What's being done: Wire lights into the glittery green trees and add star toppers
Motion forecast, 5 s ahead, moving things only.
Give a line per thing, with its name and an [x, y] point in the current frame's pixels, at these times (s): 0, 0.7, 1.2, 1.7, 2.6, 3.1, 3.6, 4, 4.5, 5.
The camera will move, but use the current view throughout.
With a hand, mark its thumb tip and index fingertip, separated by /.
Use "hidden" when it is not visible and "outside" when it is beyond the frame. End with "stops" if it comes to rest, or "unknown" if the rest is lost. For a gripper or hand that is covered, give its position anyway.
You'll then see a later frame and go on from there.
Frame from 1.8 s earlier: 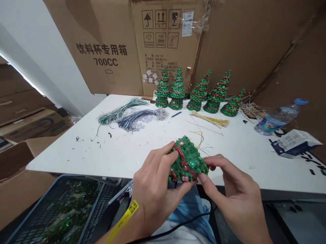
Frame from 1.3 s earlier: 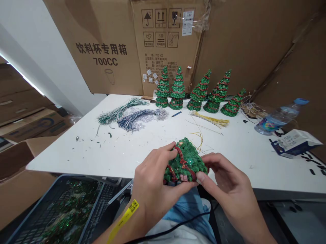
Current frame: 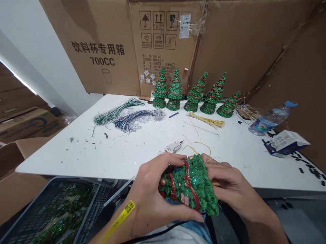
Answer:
glittery green tree with red garland: [190, 184] [190, 181] [155, 147] [139, 147] [108, 146] [123, 154] [136, 155] [145, 157] stops
white hot glue gun: [173, 148] [173, 148] [173, 148] [173, 148] [209, 167] [194, 173] [182, 177] [180, 175] [185, 176] [186, 177]
left hand: [208, 229]/[186, 169] [207, 220]/[186, 164] [156, 156]/[138, 127] unknown
right hand: [197, 183]/[207, 200] [198, 178]/[204, 194] [194, 195]/[183, 196] [179, 160]/[183, 158] [199, 173]/[193, 172] unknown

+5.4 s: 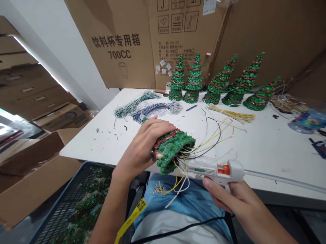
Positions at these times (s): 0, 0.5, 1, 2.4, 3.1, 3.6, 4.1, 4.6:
glittery green tree with red garland: [172, 149] [172, 148] [172, 148] [165, 135] [141, 122] [148, 127] [157, 132] [160, 130]
white hot glue gun: [215, 170] [215, 170] [216, 169] [222, 161] [210, 152] [206, 150] [210, 148] [213, 148]
left hand: [171, 146]/[175, 129] [173, 147]/[179, 129] [172, 145]/[178, 129] [163, 143]/[163, 119] [158, 133]/[138, 117] [163, 137]/[146, 123] [163, 143]/[151, 119] [163, 141]/[154, 119]
right hand: [201, 176]/[207, 194] [202, 176]/[198, 176] [202, 175]/[199, 179] [210, 166]/[208, 185] [208, 161]/[208, 158] [205, 155]/[210, 154] [207, 152]/[215, 153] [209, 151]/[215, 152]

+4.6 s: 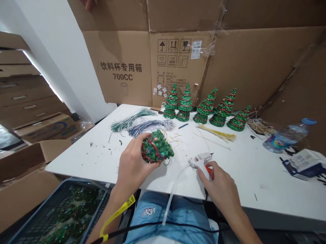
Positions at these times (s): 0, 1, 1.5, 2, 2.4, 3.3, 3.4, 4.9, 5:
glittery green tree with red garland: [156, 147] [155, 148] [157, 149] [158, 149] [159, 150] [168, 159] [173, 165] [207, 156] [207, 158]
yellow and white light wire: hidden hidden hidden hidden [226, 143] [293, 133] [282, 135] [230, 144] [227, 146]
thin pale light wire: [213, 142] [211, 140] [225, 151] [236, 154] [238, 156] [251, 161] stops
left hand: [158, 158]/[152, 137] [157, 158]/[151, 136] [158, 159]/[154, 138] [158, 160]/[155, 138] [159, 160]/[155, 139] [159, 166]/[167, 145] [164, 168]/[173, 150] [179, 166]/[180, 159] [182, 168]/[176, 151]
right hand: [200, 168]/[205, 169] [210, 146]/[212, 143] [237, 163]/[240, 161] [257, 167]/[260, 170] [231, 146]/[233, 143] [270, 145]/[270, 152] [261, 151]/[262, 157] [228, 165]/[225, 171] [231, 166]/[232, 182]

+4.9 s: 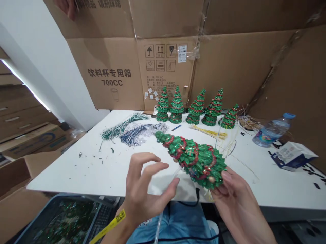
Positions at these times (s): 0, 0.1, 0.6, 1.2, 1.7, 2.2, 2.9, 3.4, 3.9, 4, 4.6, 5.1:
glittery green tree with red garland: [196, 160] [196, 162] [165, 169] [169, 169] [176, 174] [175, 177] [169, 174] [168, 172] [170, 173] [170, 174] [163, 168] [166, 172]
yellow and white light wire: [216, 146] [214, 148] [202, 160] [263, 165] [272, 187] [258, 202] [243, 226] [240, 220] [240, 222] [245, 221] [241, 203] [236, 210]
left hand: [170, 172]/[168, 166] [172, 175]/[165, 157] [161, 173]/[164, 160] [170, 161]/[169, 155] [181, 165]/[179, 156] [181, 169]/[178, 158] [176, 166]/[172, 156] [176, 166]/[169, 155] [180, 168]/[172, 158] [180, 167]/[173, 158] [159, 155]/[165, 158] [166, 160]/[171, 161]
right hand: [216, 168]/[214, 173] [219, 169]/[221, 185] [206, 170]/[196, 175] [240, 172]/[224, 174] [238, 182]/[219, 191] [220, 200]/[213, 204] [218, 210]/[207, 219] [214, 203]/[202, 205] [199, 199]/[187, 194] [196, 193]/[186, 188] [183, 207]/[173, 187] [176, 214]/[165, 186]

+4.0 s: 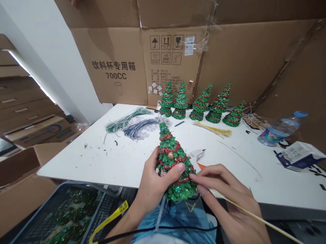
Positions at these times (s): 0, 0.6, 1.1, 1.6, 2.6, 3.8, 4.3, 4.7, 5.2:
glittery green tree with red garland: [174, 166] [168, 160] [171, 165] [168, 161] [175, 168] [168, 161] [178, 173] [178, 170] [181, 172]
yellow and white light wire: [250, 214] [246, 197] [240, 203] [167, 132] [196, 156] [182, 196] [195, 197] [192, 207] [195, 210]
left hand: [185, 160]/[177, 151] [164, 147]/[169, 151] [170, 152]/[175, 154] [164, 148]/[169, 152] [172, 155]/[177, 157] [164, 148]/[166, 148] [187, 164]/[179, 155] [174, 154]/[177, 152] [172, 156]/[177, 155]
right hand: [200, 186]/[190, 180] [186, 198]/[177, 179] [179, 205]/[168, 178] [185, 202]/[174, 193] [183, 194]/[186, 203] [209, 180]/[210, 188] [206, 190]/[202, 189] [215, 183]/[213, 188] [195, 188]/[186, 184]

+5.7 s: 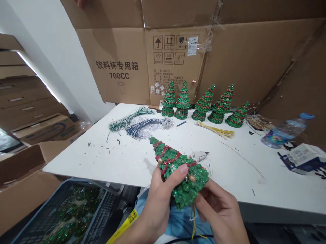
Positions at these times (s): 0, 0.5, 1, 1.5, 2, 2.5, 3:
glittery green tree with red garland: [181, 174] [185, 174] [189, 176] [188, 176] [185, 173] [188, 175] [190, 178]
yellow and white light wire: [194, 216] [198, 217] [202, 219] [200, 219] [196, 216] [198, 219] [203, 225]
left hand: [187, 163]/[182, 160] [193, 170]/[187, 161] [189, 170]/[187, 164] [193, 172]/[185, 164] [188, 168]/[185, 163] [191, 168]/[188, 162] [204, 182]/[192, 168]
right hand: [193, 186]/[186, 188] [195, 183]/[188, 181] [197, 185]/[194, 197] [191, 186]/[190, 193] [196, 183]/[192, 191] [198, 185]/[193, 188] [194, 196]/[199, 207]

